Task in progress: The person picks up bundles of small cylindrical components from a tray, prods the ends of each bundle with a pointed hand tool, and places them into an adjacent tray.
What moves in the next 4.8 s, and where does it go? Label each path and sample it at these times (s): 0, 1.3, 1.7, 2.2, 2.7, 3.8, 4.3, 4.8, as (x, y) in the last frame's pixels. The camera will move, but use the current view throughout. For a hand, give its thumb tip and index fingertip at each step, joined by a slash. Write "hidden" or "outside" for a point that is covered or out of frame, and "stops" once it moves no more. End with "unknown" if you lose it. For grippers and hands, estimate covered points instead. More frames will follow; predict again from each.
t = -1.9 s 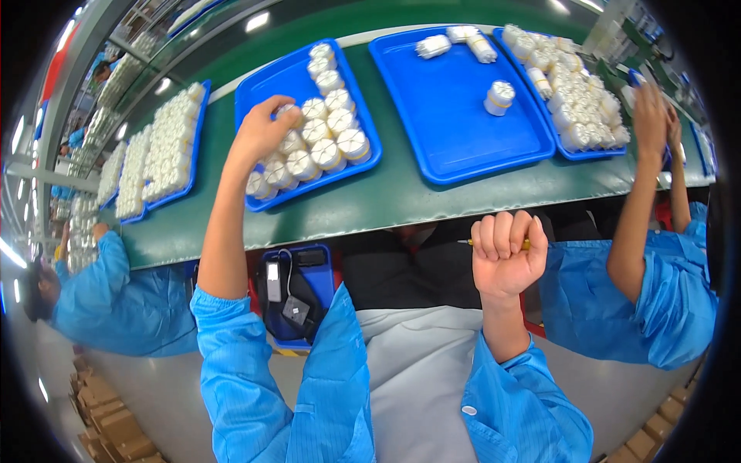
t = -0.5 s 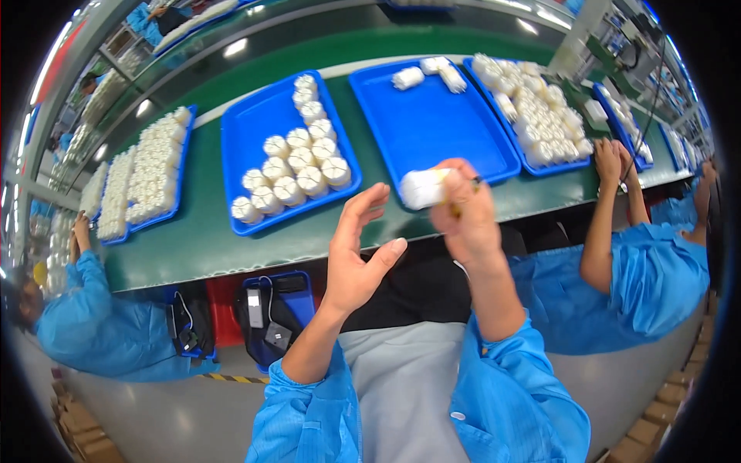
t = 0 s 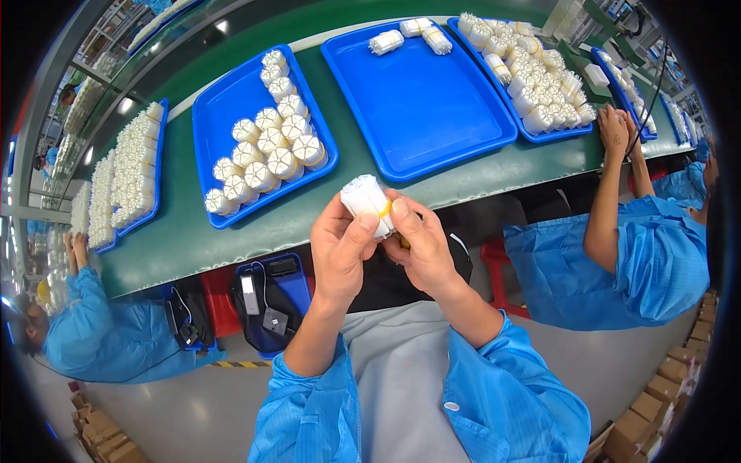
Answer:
yellow-handled pointed tool: (404, 240) (438, 231) (435, 231) (435, 234) (437, 236) (479, 245) (480, 264) hidden
banded bundle of white cylindrical components: (370, 207) (378, 250) (366, 239) (352, 231) (364, 235) (371, 241) (388, 256) (382, 261)
left hand: (364, 215)/(373, 191) (387, 251)/(396, 250) (370, 247)/(379, 218) (369, 239)/(353, 208) (365, 238)/(369, 216) (374, 256)/(376, 215) (399, 282)/(399, 233) (394, 264)/(393, 236)
right hand: (403, 198)/(368, 195) (433, 202)/(401, 213) (432, 200)/(403, 213) (434, 204)/(404, 217) (438, 204)/(405, 219) (500, 222)/(467, 255) (562, 256)/(494, 282) (486, 214)/(464, 263)

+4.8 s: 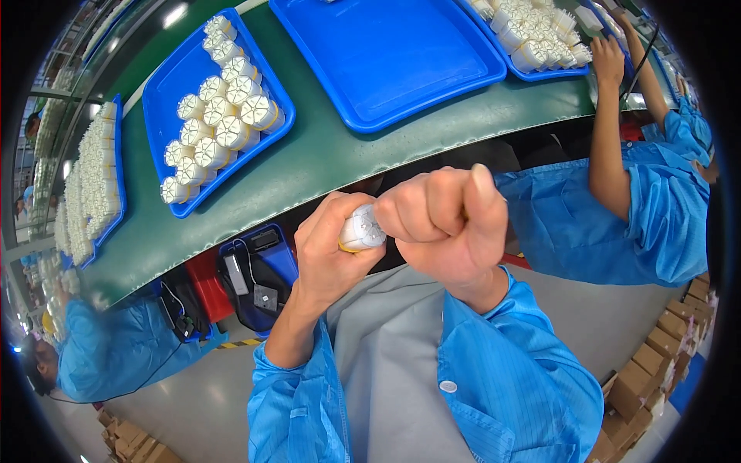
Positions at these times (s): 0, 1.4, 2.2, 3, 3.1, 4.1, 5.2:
yellow-handled pointed tool: hidden outside (405, 185) (397, 194) (395, 194) (445, 202) (450, 202)
banded bundle of white cylindrical components: (362, 228) (164, 164) stops
banded bundle of white cylindrical components: hidden outside (305, 157) (334, 197) (335, 198) (346, 230) (339, 224)
left hand: (377, 230)/(370, 200) (155, 199)/(143, 185) (322, 158)/(309, 136) (341, 210)/(324, 164) (348, 213)/(325, 164) (353, 258)/(340, 195) (341, 234)/(347, 201)
right hand: (482, 171)/(457, 231) outside (362, 184)/(364, 139) (358, 213)/(353, 170) (359, 212)/(353, 168) (461, 201)/(426, 219) (477, 193)/(432, 220)

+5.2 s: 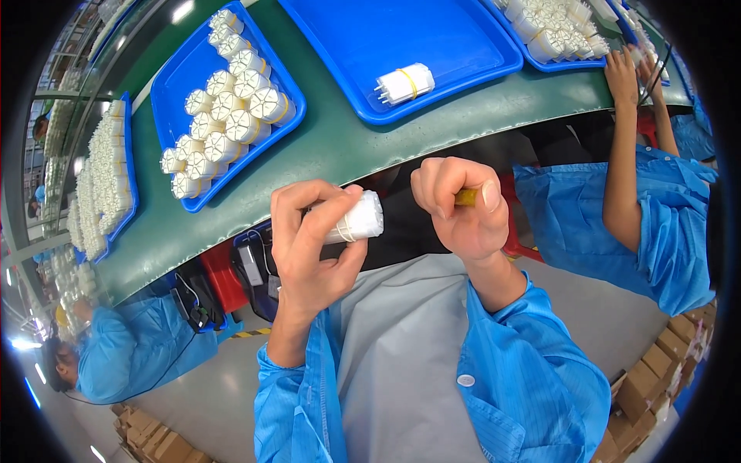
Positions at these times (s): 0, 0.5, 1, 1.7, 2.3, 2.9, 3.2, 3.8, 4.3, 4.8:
yellow-handled pointed tool: (464, 198) (465, 203) (468, 202) (473, 201) (454, 98) (380, 169) (416, 178) (406, 192) (448, 187) (452, 184)
banded bundle of white cylindrical components: (351, 219) (344, 214) (360, 223) (179, 119) (212, 64) stops
banded bundle of white cylindrical components: (405, 83) (405, 83) (405, 83) (405, 83) (404, 81) (331, 157) (334, 161) (350, 184) (338, 200) (346, 216)
left hand: (352, 228)/(358, 196) (363, 230)/(338, 187) (362, 237)/(367, 196) (188, 123)/(176, 97) (224, 51)/(220, 53) (340, 147)/(323, 116) (344, 156)/(340, 140) (344, 193)/(335, 159) (349, 206)/(355, 171) (338, 228)/(362, 175)

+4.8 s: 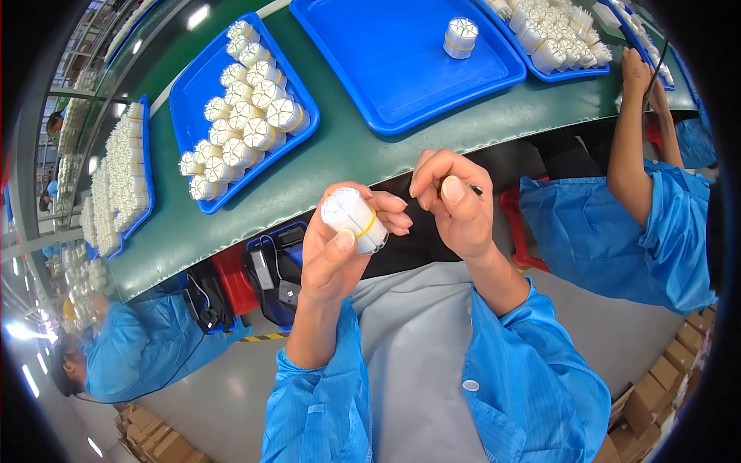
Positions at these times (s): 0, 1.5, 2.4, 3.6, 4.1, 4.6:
yellow-handled pointed tool: (454, 192) (466, 189) hidden (490, 234) stops
banded bundle of white cylindrical components: (354, 220) (378, 231) (379, 261) (374, 238) (375, 230) (375, 232)
left hand: (347, 231)/(371, 184) (397, 245)/(408, 215) (405, 291)/(381, 245) (373, 233)/(387, 217) (384, 238)/(379, 195) (396, 246)/(379, 195)
right hand: (443, 185)/(418, 195) (537, 131)/(494, 195) unknown

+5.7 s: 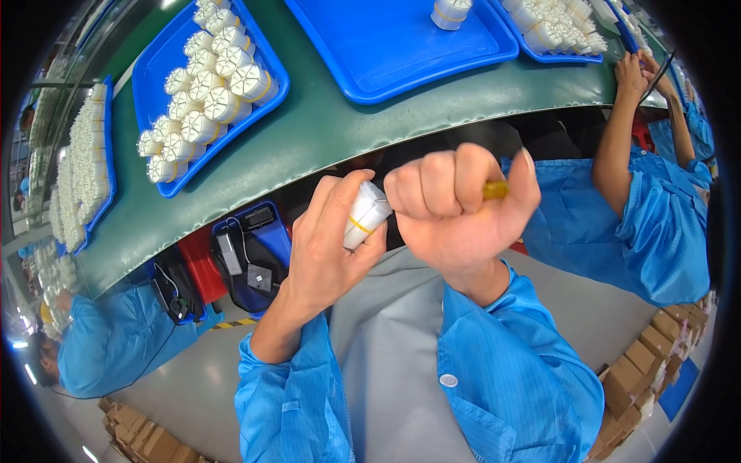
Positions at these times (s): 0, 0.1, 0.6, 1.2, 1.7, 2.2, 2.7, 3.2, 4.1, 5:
yellow-handled pointed tool: (463, 193) (457, 184) (478, 196) (472, 196) (469, 187) (476, 154) (490, 173) (459, 17) (360, 183) (403, 174)
banded bundle of white cylindrical components: (364, 215) (360, 208) (358, 211) (366, 219) (365, 219) (246, 152) (178, 74) (176, 65) stops
banded bundle of white cylindrical components: (450, 12) (450, 12) (450, 12) (450, 12) (450, 12) (450, 12) (450, 12) (454, 11) (322, 157) (319, 174)
left hand: (374, 219)/(370, 170) (375, 216)/(369, 166) (368, 234)/(364, 174) (377, 243)/(368, 182) (377, 243)/(375, 186) (248, 169)/(240, 115) (180, 67)/(174, 63) (171, 63)/(154, 47) (334, 185)/(300, 116) (320, 185)/(326, 142)
right hand: (538, 156)/(474, 210) (530, 143)/(470, 197) (583, 173)/(511, 208) (568, 163)/(497, 214) (536, 128)/(482, 201) (561, 122)/(505, 164) (523, 141)/(485, 180) (448, 12)/outside (354, 118)/(326, 144) (412, 128)/(382, 184)

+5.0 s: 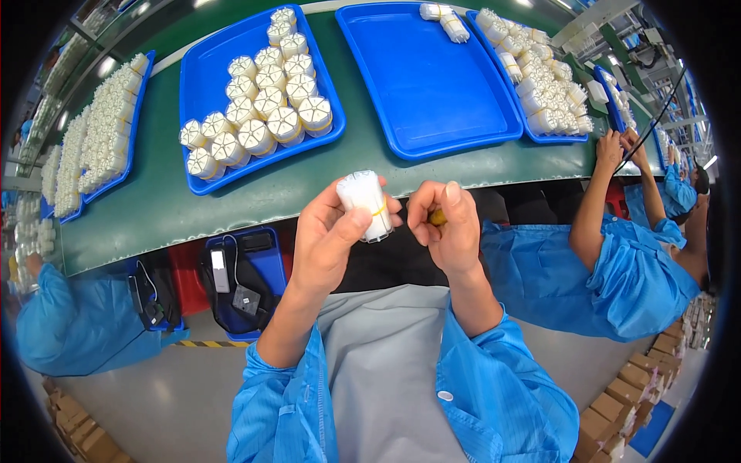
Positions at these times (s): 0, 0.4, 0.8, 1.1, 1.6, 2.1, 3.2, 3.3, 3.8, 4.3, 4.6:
yellow-handled pointed tool: (437, 216) (447, 218) (439, 222) (439, 225) (496, 263) (484, 270) (474, 249) (471, 235) (476, 232) (478, 242) hidden
banded bundle of white cylindrical components: (366, 206) (374, 238) (392, 257) (393, 247) (389, 244) (395, 247) (383, 240) (381, 240) (379, 235) (379, 240) (376, 242)
left hand: (374, 214)/(376, 181) (382, 281)/(373, 215) (410, 278)/(401, 254) (399, 254)/(420, 247) (389, 248)/(410, 214) (395, 249)/(412, 215) (396, 246)/(394, 210) (393, 243)/(393, 209) (395, 242)/(396, 212) (399, 261)/(399, 216) (388, 252)/(401, 217)
right hand: (454, 183)/(414, 223) (473, 187)/(429, 224) (462, 192)/(418, 229) (460, 196)/(418, 233) (581, 270)/(517, 281) (567, 298)/(499, 296) (546, 245)/(481, 265) (530, 207)/(480, 247) (550, 215)/(499, 244) (558, 233)/(501, 256) unknown

